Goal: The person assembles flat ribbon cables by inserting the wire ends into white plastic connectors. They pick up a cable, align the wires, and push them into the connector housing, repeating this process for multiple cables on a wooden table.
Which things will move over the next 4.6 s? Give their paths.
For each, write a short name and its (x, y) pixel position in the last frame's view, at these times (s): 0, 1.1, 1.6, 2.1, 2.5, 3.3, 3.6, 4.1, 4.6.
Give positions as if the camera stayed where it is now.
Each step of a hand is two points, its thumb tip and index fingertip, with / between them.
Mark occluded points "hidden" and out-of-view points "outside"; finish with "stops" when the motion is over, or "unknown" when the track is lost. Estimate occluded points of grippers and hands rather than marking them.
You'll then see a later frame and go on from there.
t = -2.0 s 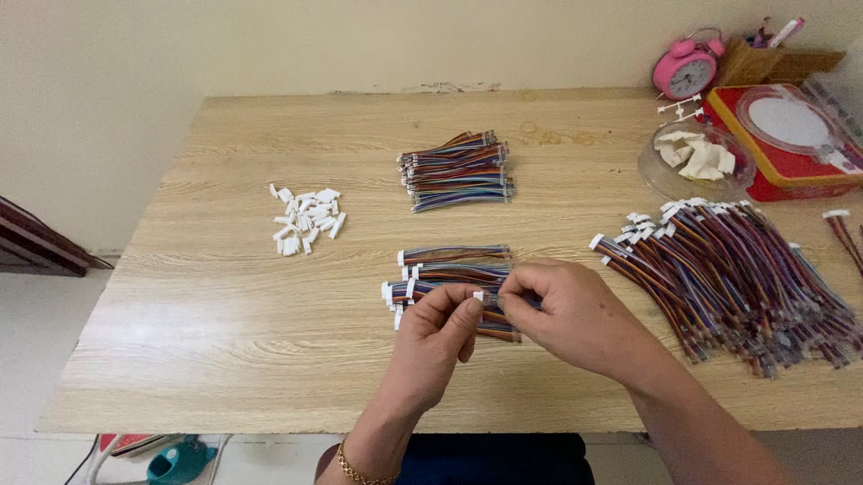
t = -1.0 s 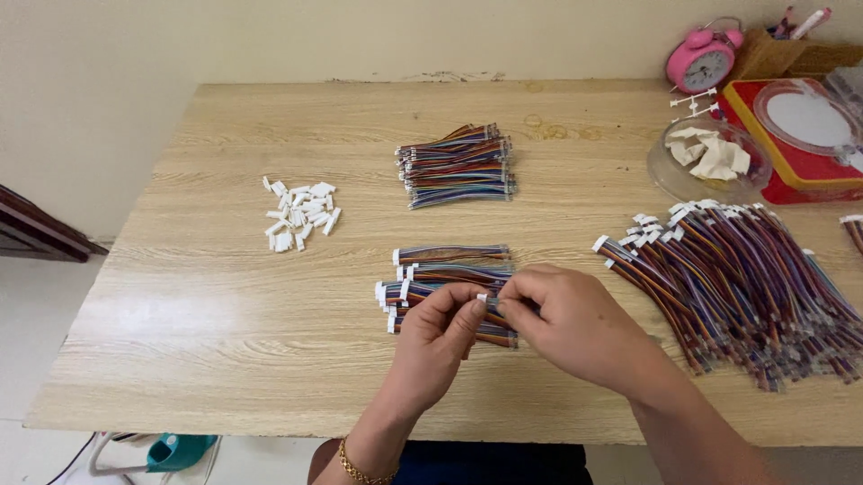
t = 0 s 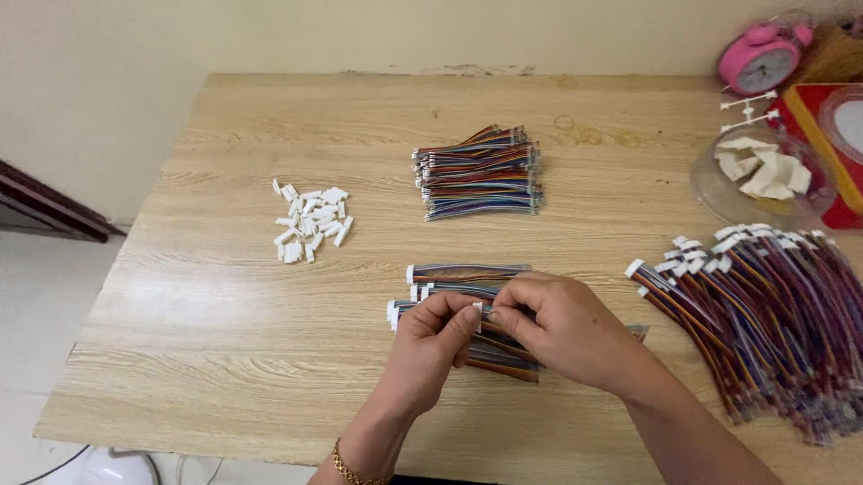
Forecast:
multicolored ribbon cable with white connector: (519, 315) (466, 275) (466, 275) hidden hidden hidden hidden hidden hidden
multicolored ribbon cable: hidden (464, 186) (477, 171) (425, 257) (413, 254) (438, 265) (448, 275) (457, 281) (466, 291)
left hand: (474, 308)/(482, 314) (408, 288)/(405, 269) (423, 294)/(424, 281) (469, 277)/(455, 230) (452, 269)/(458, 267) (444, 267)/(448, 279) (428, 272)/(432, 282) (404, 256)/(408, 269) (430, 264)/(436, 273)
right hand: (493, 319)/(507, 317) (498, 175)/(524, 164) (527, 142)/(532, 131) (503, 218)/(497, 214) (494, 259)/(472, 263) (495, 288)/(495, 296) (505, 298)/(503, 303) (512, 286)/(518, 274) (452, 276)/(443, 267)

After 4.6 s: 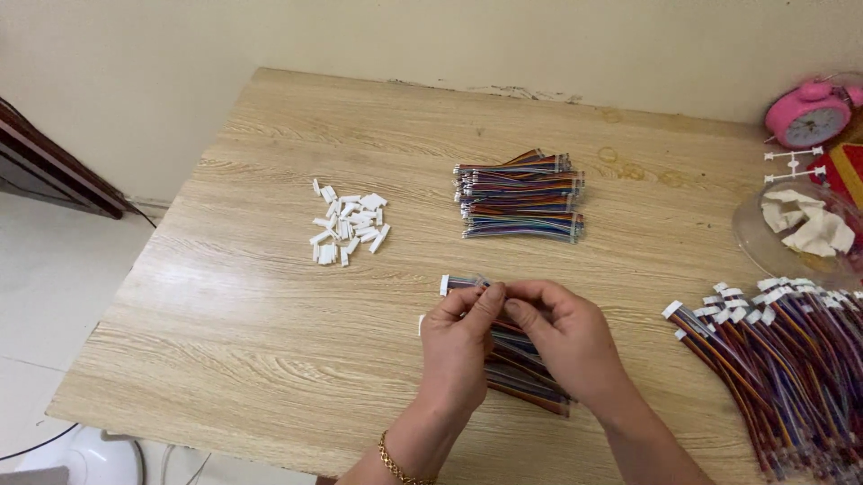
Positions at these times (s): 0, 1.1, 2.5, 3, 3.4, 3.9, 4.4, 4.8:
multicolored ribbon cable: (529, 323) (546, 319) (534, 311) (552, 310) (550, 312) (562, 311) (559, 318) (561, 323)
white plastic connector: hidden hidden hidden hidden hidden hidden (414, 250) (481, 298)
left hand: (493, 289)/(498, 299) (502, 297)/(512, 300) (484, 308)/(489, 290) unknown
right hand: (514, 304)/(503, 291) (526, 320)/(523, 323) (528, 307)/(521, 309) (535, 305)/(528, 309) (531, 308)/(525, 313) (528, 311)/(522, 320) (527, 316)/(522, 325) (530, 321)/(524, 331)

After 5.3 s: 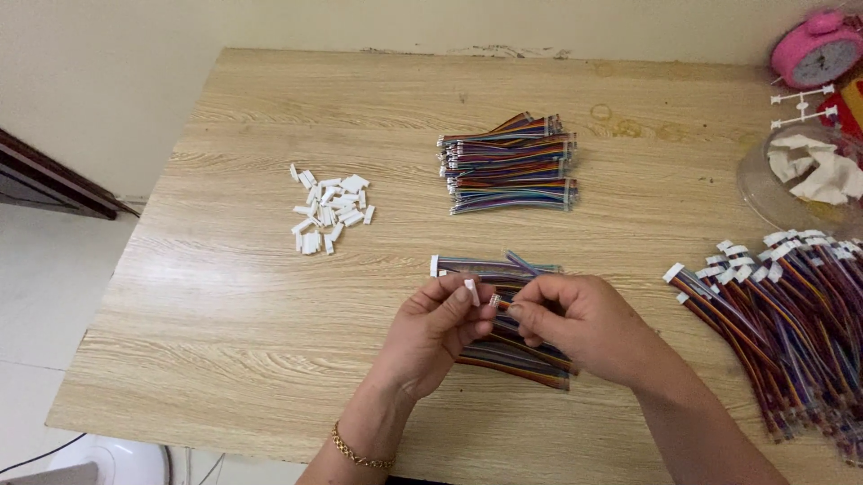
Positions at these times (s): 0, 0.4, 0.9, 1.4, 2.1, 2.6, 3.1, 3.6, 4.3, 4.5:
multicolored ribbon cable: (553, 310) (564, 313) (567, 316) (576, 316) (580, 316) (582, 314) (584, 315) (591, 316) stops
white plastic connector: (472, 291) (474, 292) (477, 296) (479, 298) (479, 296) (478, 294) (482, 293) (489, 294) stops
left hand: (461, 287)/(472, 279) (462, 287)/(477, 282) (467, 290)/(480, 283) (468, 291)/(481, 290) (468, 292)/(480, 285) (472, 294)/(479, 287) (476, 296)/(482, 288) (483, 298)/(488, 287) (483, 300)/(492, 304) (481, 299)/(492, 302)

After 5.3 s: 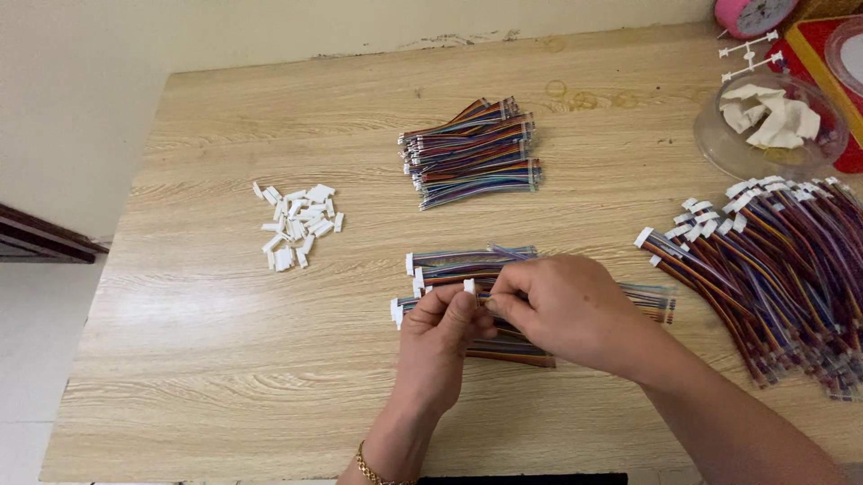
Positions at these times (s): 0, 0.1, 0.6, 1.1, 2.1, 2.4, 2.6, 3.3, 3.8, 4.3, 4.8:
multicolored ribbon cable: (572, 299) (572, 298) (569, 302) (506, 269) (483, 273) (489, 267) (492, 263) (464, 263) (507, 285) (513, 290) (506, 302)
white plastic connector: (469, 288) (469, 286) (470, 286) (422, 269) (403, 265) hidden hidden hidden hidden hidden hidden
left hand: (466, 296)/(476, 295) (467, 294)/(478, 292) (465, 292)/(477, 292) (413, 275)/(427, 277) (399, 270)/(407, 262) (420, 276)/(423, 265) (462, 273)/(459, 260) (516, 273)/(522, 276) (465, 263)/(478, 266) (470, 263)/(481, 265) (475, 264)/(488, 262)
right hand: (497, 305)/(500, 302) (498, 304)/(500, 302) (488, 302)/(493, 302) (546, 257)/(549, 238) (542, 263)/(547, 274) (553, 251)/(550, 262) (547, 257)/(546, 263) (542, 282)/(544, 286) (584, 282)/(573, 298) (547, 277)/(544, 249) (500, 276)/(500, 277)

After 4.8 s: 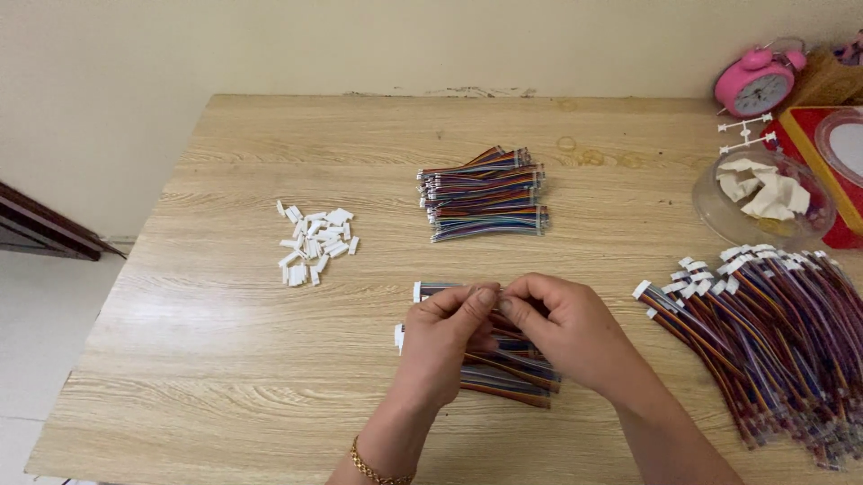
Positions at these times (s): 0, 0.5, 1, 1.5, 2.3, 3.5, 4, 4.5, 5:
multicolored ribbon cable: (510, 330) (498, 322) (497, 322) (519, 320) (525, 320) (528, 320) (531, 321) (535, 322) (543, 325)
left hand: (484, 291)/(496, 291) (477, 292)/(484, 304) (479, 293)/(485, 298) (469, 312)/(477, 314) (464, 301)/(479, 307) (466, 304)/(477, 319) (470, 307)/(482, 310) (478, 310)/(489, 315) (484, 315)/(496, 314)
right hand: (506, 305)/(506, 306) (510, 312)/(515, 319) (500, 304)/(501, 305) (513, 301)/(512, 304) (500, 320)/(511, 322) (502, 319)/(514, 324) (505, 319)/(518, 320) (512, 321)/(522, 324) (517, 321)/(526, 327)

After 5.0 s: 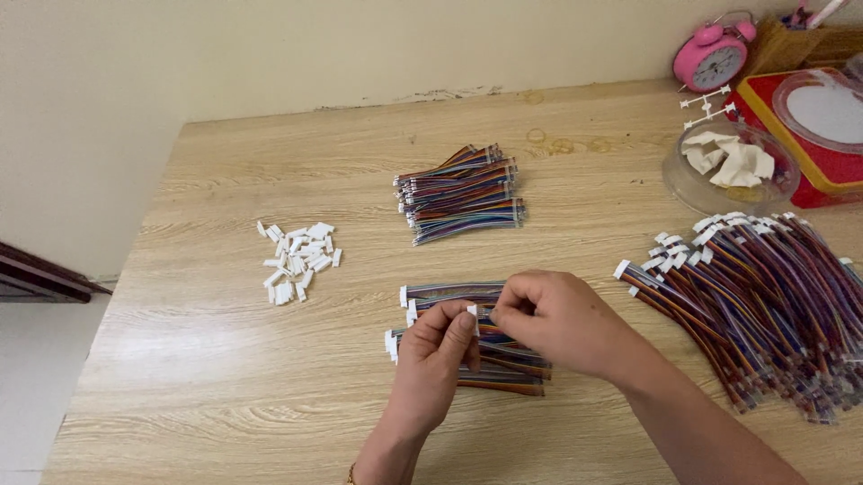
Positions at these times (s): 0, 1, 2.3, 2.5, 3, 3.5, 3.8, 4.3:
multicolored ribbon cable: (526, 321) (554, 335) (518, 319) (516, 316) (468, 304) stops
white plastic connector: (473, 318) (478, 329) (449, 323) (444, 320) (409, 302) stops
multicolored ribbon cable: hidden hidden hidden hidden hidden (469, 196) (486, 166) (414, 287)
left hand: (467, 317)/(479, 315) (475, 327)/(486, 323) (448, 319)/(457, 318) (442, 318)/(450, 316) (414, 323)/(403, 302) (430, 333)/(424, 306) (451, 340)/(446, 314) (463, 303)/(473, 304)
right hand: (498, 319)/(508, 324) (500, 330)/(509, 326) (460, 323)/(470, 319) (454, 318)/(466, 317) (505, 232)/(513, 207) (521, 187)/(530, 199) (549, 152)/(553, 147) (493, 285)/(483, 287)

